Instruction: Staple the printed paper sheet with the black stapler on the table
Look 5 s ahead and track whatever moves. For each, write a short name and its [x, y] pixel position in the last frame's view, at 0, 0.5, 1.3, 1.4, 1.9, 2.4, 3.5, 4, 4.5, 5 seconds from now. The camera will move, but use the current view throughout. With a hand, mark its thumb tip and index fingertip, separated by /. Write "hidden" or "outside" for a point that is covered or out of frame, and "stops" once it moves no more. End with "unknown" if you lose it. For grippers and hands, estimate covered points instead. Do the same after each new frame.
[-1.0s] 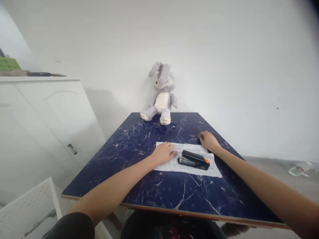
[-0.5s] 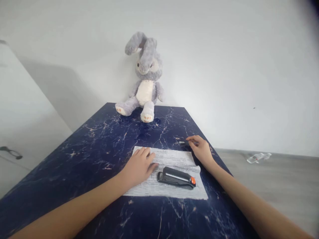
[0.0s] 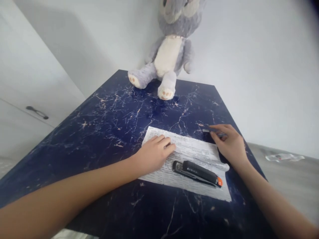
black stapler with orange button: [198, 174] [198, 174] [198, 174] [198, 174] [198, 174] [198, 174] [198, 174] [195, 148] [202, 137] [203, 135]
strip of silver staples: [206, 130] [207, 126] [202, 129] [202, 129] [194, 126] [103, 103] [106, 106] stops
left hand: [168, 150]/[172, 150] [165, 152]/[170, 153] [167, 152]/[168, 152] [167, 152]/[168, 152] [167, 154]/[167, 154] [163, 152]/[164, 151] [165, 144]/[160, 143] [163, 139]/[161, 139] [166, 143]/[168, 142] [166, 146]/[166, 143]
right hand: [214, 132]/[209, 127] [211, 128]/[210, 127] [210, 136]/[205, 131] [209, 136]/[205, 131] [199, 133]/[194, 129] [113, 108]/[106, 108] [185, 164]/[188, 150] [194, 144]/[193, 141] [200, 134]/[201, 120] [205, 133]/[209, 120]

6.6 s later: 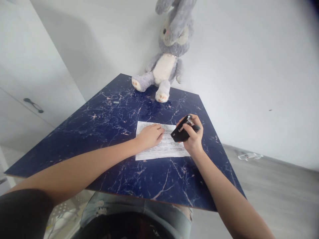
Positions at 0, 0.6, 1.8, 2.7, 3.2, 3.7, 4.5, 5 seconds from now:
black stapler with orange button: [183, 129] [178, 134] [192, 132] [198, 125] [180, 139] [174, 139] [193, 135] [192, 133]
printed paper sheet: [163, 141] [164, 140] [166, 142] [165, 141] [160, 139] [160, 139] [164, 136] [169, 137]
left hand: [163, 133]/[162, 134] [164, 134]/[163, 135] [164, 138]/[165, 139] [164, 139]/[167, 140] [166, 136]/[164, 139] [165, 137]/[164, 139] [164, 136]/[169, 134] [167, 143]/[172, 139]
right hand: [185, 124]/[187, 115] [180, 136]/[173, 127] [187, 121]/[186, 121] [204, 111]/[189, 118] [176, 148]/[173, 131] [172, 143]/[170, 138] [184, 126]/[188, 131] [189, 122]/[191, 127]

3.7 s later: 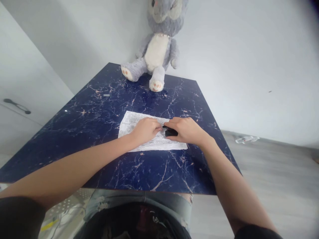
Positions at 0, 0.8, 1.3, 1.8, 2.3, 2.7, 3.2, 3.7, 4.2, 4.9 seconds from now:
black stapler with orange button: [171, 130] [190, 124] [189, 122] [189, 117] [150, 144] [153, 149] [159, 148] stops
printed paper sheet: [153, 132] [153, 128] [155, 130] [156, 131] [157, 129] [159, 129] [171, 120] [187, 114] [188, 114] [190, 116]
left hand: [161, 128]/[160, 131] [160, 128]/[165, 125] [163, 134]/[168, 130] [166, 140]/[170, 130] [142, 107]/[148, 110] [144, 108]/[150, 112] [145, 107]/[150, 113] [147, 109]/[152, 115] [146, 110]/[149, 116] [118, 100]/[117, 97]
right hand: [168, 134]/[167, 129] [180, 115]/[184, 120] [185, 111]/[188, 116] [190, 114]/[193, 111] [150, 148]/[153, 145] [145, 144]/[142, 137] [165, 122]/[161, 112] [185, 110]/[184, 103] [200, 105]/[201, 112] [175, 115]/[176, 121]

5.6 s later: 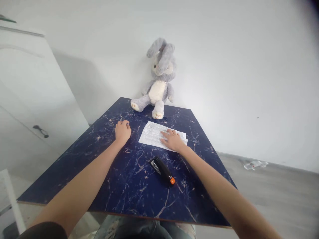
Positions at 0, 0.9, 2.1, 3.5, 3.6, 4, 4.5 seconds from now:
black stapler with orange button: [162, 171] [163, 171] [161, 164] [166, 166] [164, 167] [167, 156] [170, 155]
printed paper sheet: [162, 137] [144, 133] [148, 134] [152, 146] [152, 146] [154, 147] [156, 148]
left hand: [127, 125]/[129, 123] [126, 129]/[124, 126] [132, 125]/[134, 123] [155, 142]/[157, 139] [156, 143]/[158, 140] [140, 133]/[144, 133] [146, 137]/[147, 135]
right hand: [161, 139]/[162, 132] [160, 169]/[153, 159] [167, 175]/[156, 157] [169, 173]/[158, 162] [169, 176]/[157, 165] [167, 154]/[161, 146] [169, 154]/[162, 147]

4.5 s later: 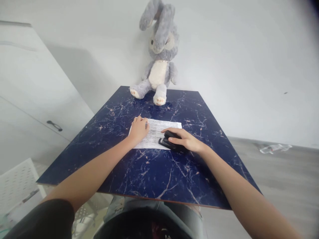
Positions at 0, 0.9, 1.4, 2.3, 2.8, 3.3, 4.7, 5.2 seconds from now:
black stapler with orange button: [172, 141] [172, 139] [168, 144] [170, 148] [167, 135] [174, 129] [164, 145] [168, 149]
short strip of staples: hidden hidden hidden hidden hidden hidden [161, 126] [171, 127]
left hand: [147, 124]/[148, 123] [132, 121]/[135, 121] [151, 126]/[157, 127] [155, 120]/[163, 130] [151, 116]/[160, 124] [160, 129]/[161, 129] [159, 128]/[162, 127] [157, 128]/[161, 125]
right hand: [168, 139]/[162, 133] [169, 142]/[164, 136] [165, 148]/[158, 138] [179, 156]/[164, 137] [173, 141]/[156, 131] [167, 140]/[156, 134] [164, 146]/[159, 136] [174, 126]/[172, 127]

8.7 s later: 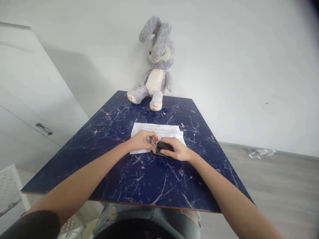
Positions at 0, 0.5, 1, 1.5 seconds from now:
black stapler with orange button: [164, 148] [163, 153] [179, 128] [165, 141]
left hand: [156, 152]/[156, 143] [152, 136]/[154, 134] [152, 136]/[154, 137] [154, 138]/[156, 139]
right hand: [160, 153]/[161, 151] [165, 159]/[165, 154] [186, 120]/[173, 123] [163, 149]/[161, 137]

